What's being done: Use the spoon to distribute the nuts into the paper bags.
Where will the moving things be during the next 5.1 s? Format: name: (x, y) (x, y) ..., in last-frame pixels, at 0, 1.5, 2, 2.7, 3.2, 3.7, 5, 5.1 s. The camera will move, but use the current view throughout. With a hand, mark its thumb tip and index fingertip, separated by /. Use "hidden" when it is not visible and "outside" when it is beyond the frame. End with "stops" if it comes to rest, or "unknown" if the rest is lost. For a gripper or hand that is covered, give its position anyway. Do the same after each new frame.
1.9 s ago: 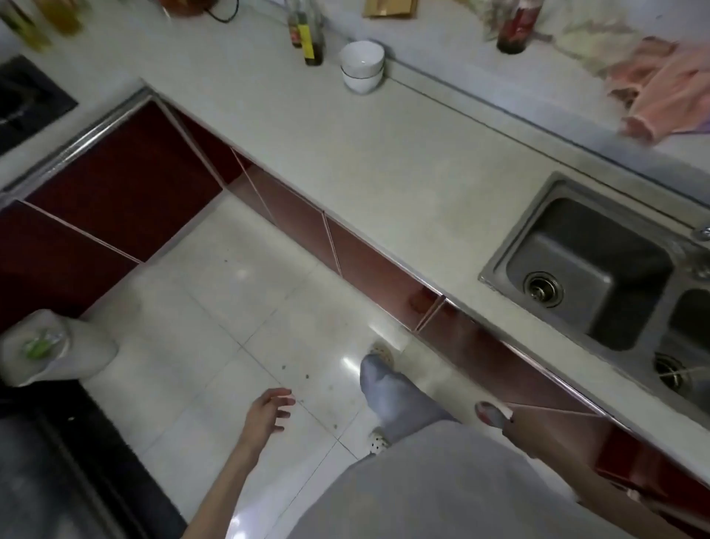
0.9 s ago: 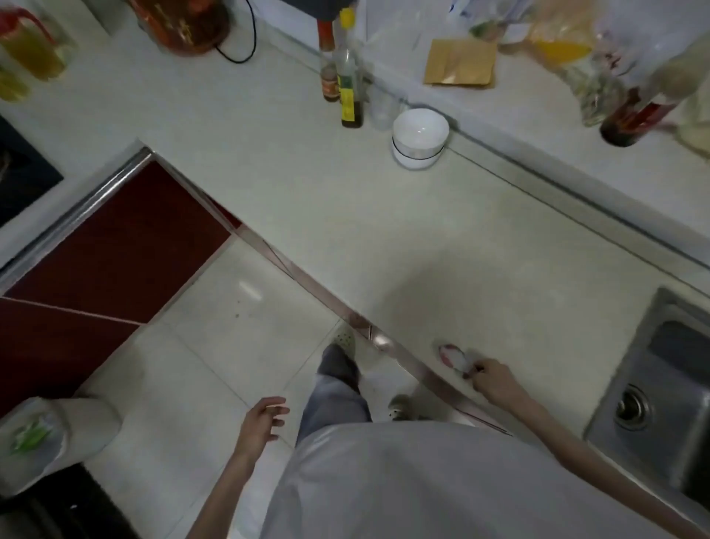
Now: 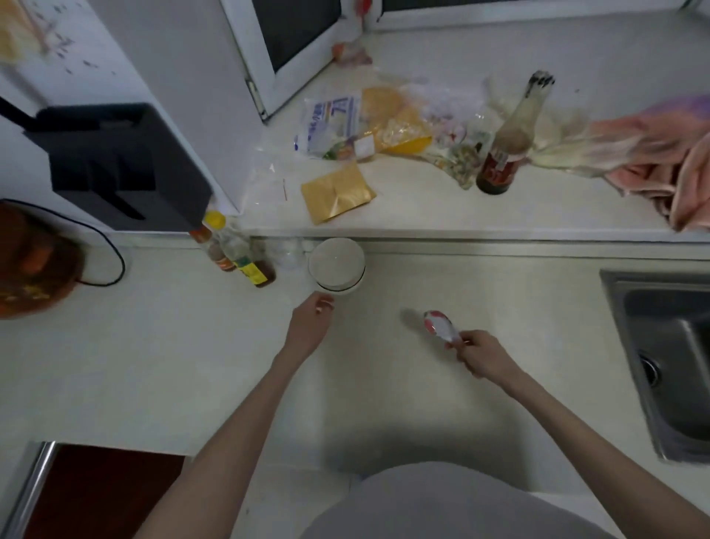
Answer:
white ceramic spoon with red pattern: (443, 329) (473, 276) (579, 426) outside outside outside outside outside
brown paper bag with window: (337, 193) (357, 205) (413, 348) (610, 525) outside outside outside outside
left hand: (325, 312)/(334, 304) (368, 228)/(339, 191) (422, 369)/(415, 348) outside/(604, 521) outside outside outside outside
right hand: (462, 348)/(450, 354) (484, 288)/(472, 296) (586, 453)/(565, 451) outside outside outside outside outside

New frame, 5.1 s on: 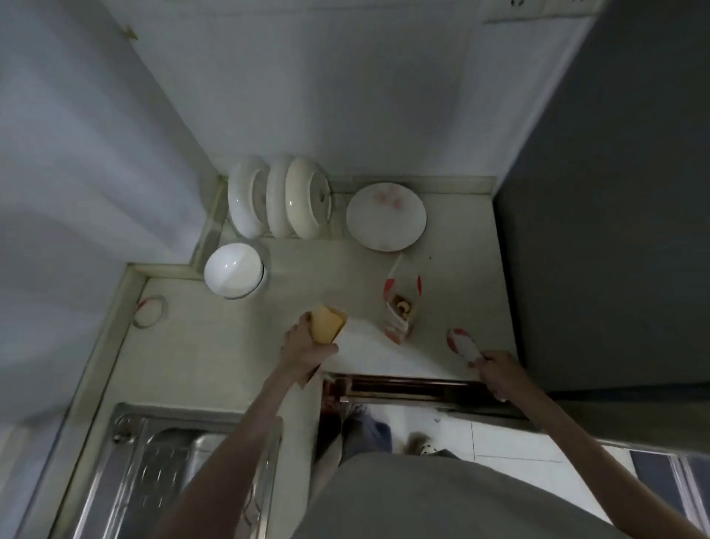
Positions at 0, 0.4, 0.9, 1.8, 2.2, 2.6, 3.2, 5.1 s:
white ceramic spoon with red pattern: (465, 347) (453, 311) (438, 258) (388, 193) (388, 196) (401, 228) hidden hidden
brown paper bag with window: (324, 330) (327, 287) (311, 253) (373, 238) (370, 237) (365, 260) (368, 301) hidden
left hand: (337, 348)/(313, 315) (341, 302)/(315, 270) (328, 272)/(304, 236) (395, 266)/(373, 209) (394, 250)/(381, 217) (385, 273)/(374, 247) (384, 311)/(375, 292) unknown
right hand: (472, 360)/(466, 366) (462, 328)/(450, 331) (444, 268)/(436, 276) (388, 215)/(399, 232) (393, 219)/(397, 232) (414, 243)/(424, 256) (393, 281)/(391, 285) unknown

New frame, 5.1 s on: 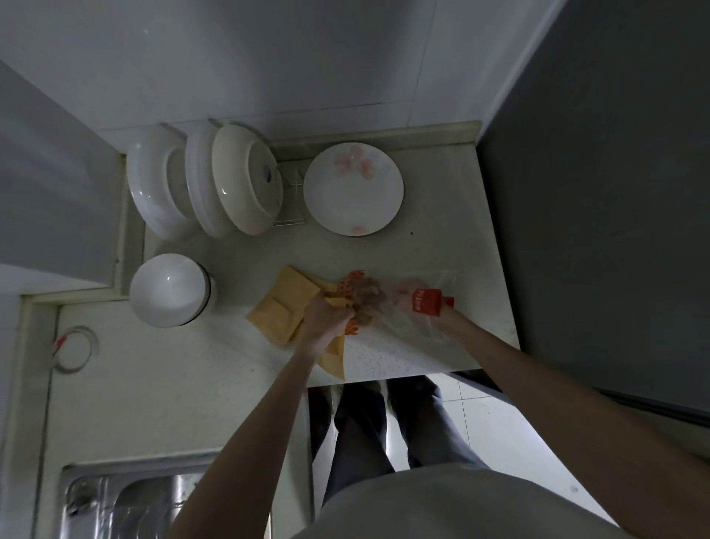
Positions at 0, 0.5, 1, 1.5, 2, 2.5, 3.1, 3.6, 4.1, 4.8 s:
white ceramic spoon with red pattern: hidden (400, 300) (448, 305) (447, 269) (409, 248) (416, 263) (469, 304) (450, 313) (444, 296) (384, 309)
brown paper bag with window: hidden (316, 333) (312, 331) (361, 275) (366, 250) (391, 258) (335, 294) (336, 282) (302, 325) (309, 335)
clear plastic bag of nuts with red print: hidden (366, 299) (368, 300) (378, 309) (378, 309) (378, 309) (378, 309) (378, 309) (378, 309) (357, 302)

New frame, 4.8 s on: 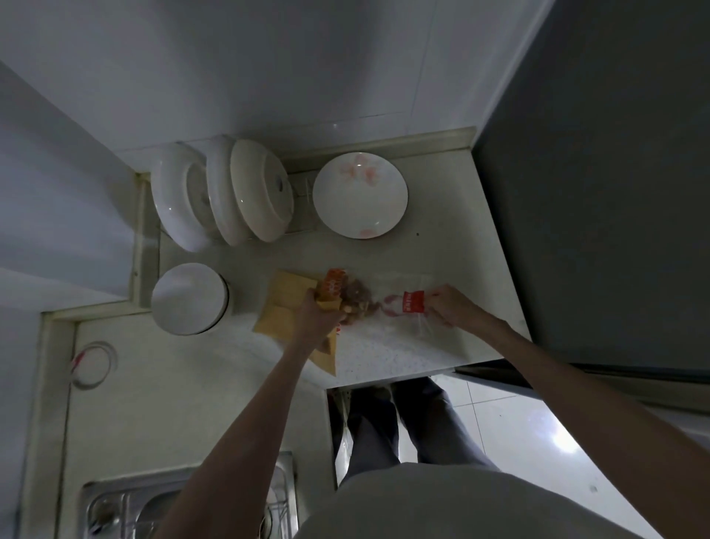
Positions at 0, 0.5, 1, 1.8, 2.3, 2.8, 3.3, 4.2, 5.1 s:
white ceramic spoon with red pattern: (398, 304) (383, 302) (381, 305) (379, 309) (402, 306) (435, 310) (453, 306) (424, 257) (428, 246)
brown paper bag with window: (326, 336) (327, 338) (327, 340) (322, 338) (319, 339) (322, 338) (336, 315) (390, 264) (402, 254)
left hand: (346, 311)/(325, 295) (349, 316)/(330, 297) (348, 314)/(337, 297) (337, 314)/(321, 304) (335, 313)/(327, 307) (336, 311)/(326, 308) (377, 317)/(333, 293) (404, 282)/(392, 253) (419, 267)/(404, 242)
right hand: (427, 305)/(431, 317) (411, 316)/(408, 319) (380, 309)/(379, 322) (411, 310)/(406, 316) (426, 316)/(412, 304) (450, 313)/(444, 321) (475, 311)/(464, 316) (454, 240)/(453, 259) (422, 250)/(470, 233)

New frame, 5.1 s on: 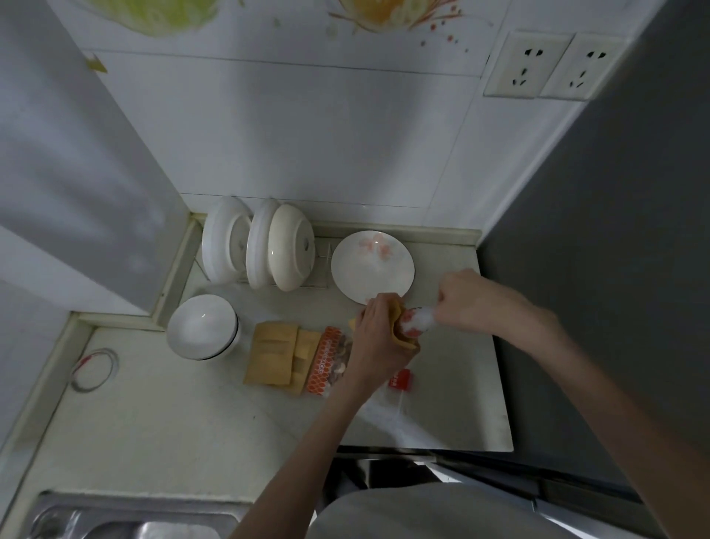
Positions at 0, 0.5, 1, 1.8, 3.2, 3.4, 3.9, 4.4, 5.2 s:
white ceramic spoon with red pattern: (417, 321) (474, 298) (466, 331) (394, 370) (360, 373) (369, 375) (405, 379) (438, 363) (420, 303)
brown paper bag with window: (397, 325) (401, 315) (384, 325) (322, 380) (306, 396) (308, 393) (311, 394) (351, 357) (400, 312)
clear plastic bag of nuts with red print: (349, 368) (349, 368) (349, 368) (364, 361) (346, 363) (351, 364) (358, 366) (363, 370) (363, 370)
left hand: (410, 339)/(400, 314) (418, 331)/(402, 294) (396, 338)/(388, 306) (341, 376)/(326, 351) (332, 373)/(325, 362) (333, 371)/(324, 356) (334, 374)/(318, 353) (366, 384)/(362, 344) (405, 327)/(402, 301)
right hand: (413, 324)/(452, 317) (508, 300)/(501, 318) (498, 333)/(504, 342) (416, 377)/(423, 388) (380, 384)/(372, 384) (401, 395)/(384, 386) (430, 391)/(420, 392) (459, 372)/(455, 382) (417, 298)/(454, 312)

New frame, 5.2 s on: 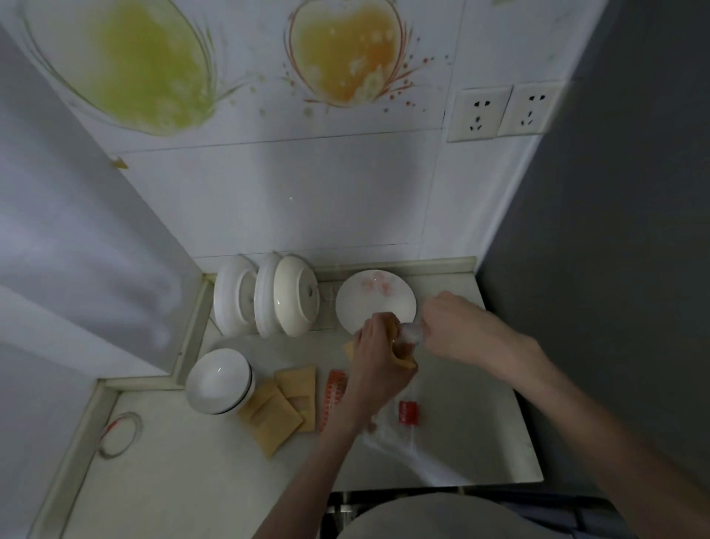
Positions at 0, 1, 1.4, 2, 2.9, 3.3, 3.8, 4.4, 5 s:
white ceramic spoon with red pattern: (410, 333) (448, 309) (438, 289) (453, 291) (492, 306) (493, 344) (487, 365) (493, 361) (367, 391)
brown paper bag with window: (397, 345) (395, 364) (402, 338) (409, 316) (436, 356) (444, 377) (459, 400) (463, 404) (463, 404)
left hand: (405, 358)/(397, 334) (393, 333)/(392, 305) (398, 317)/(402, 288) (381, 301)/(393, 310) (412, 340)/(417, 345) (427, 358)/(429, 363) (439, 388)/(443, 388) (414, 385)/(423, 372) (290, 443)/(271, 413)
right hand: (408, 329)/(442, 338) (446, 334)/(442, 329) (415, 305)/(411, 314) (430, 293)/(428, 302) (455, 317)/(459, 323) (464, 352)/(471, 331) (473, 376)/(475, 373) (482, 378)/(484, 372) (377, 396)/(376, 405)

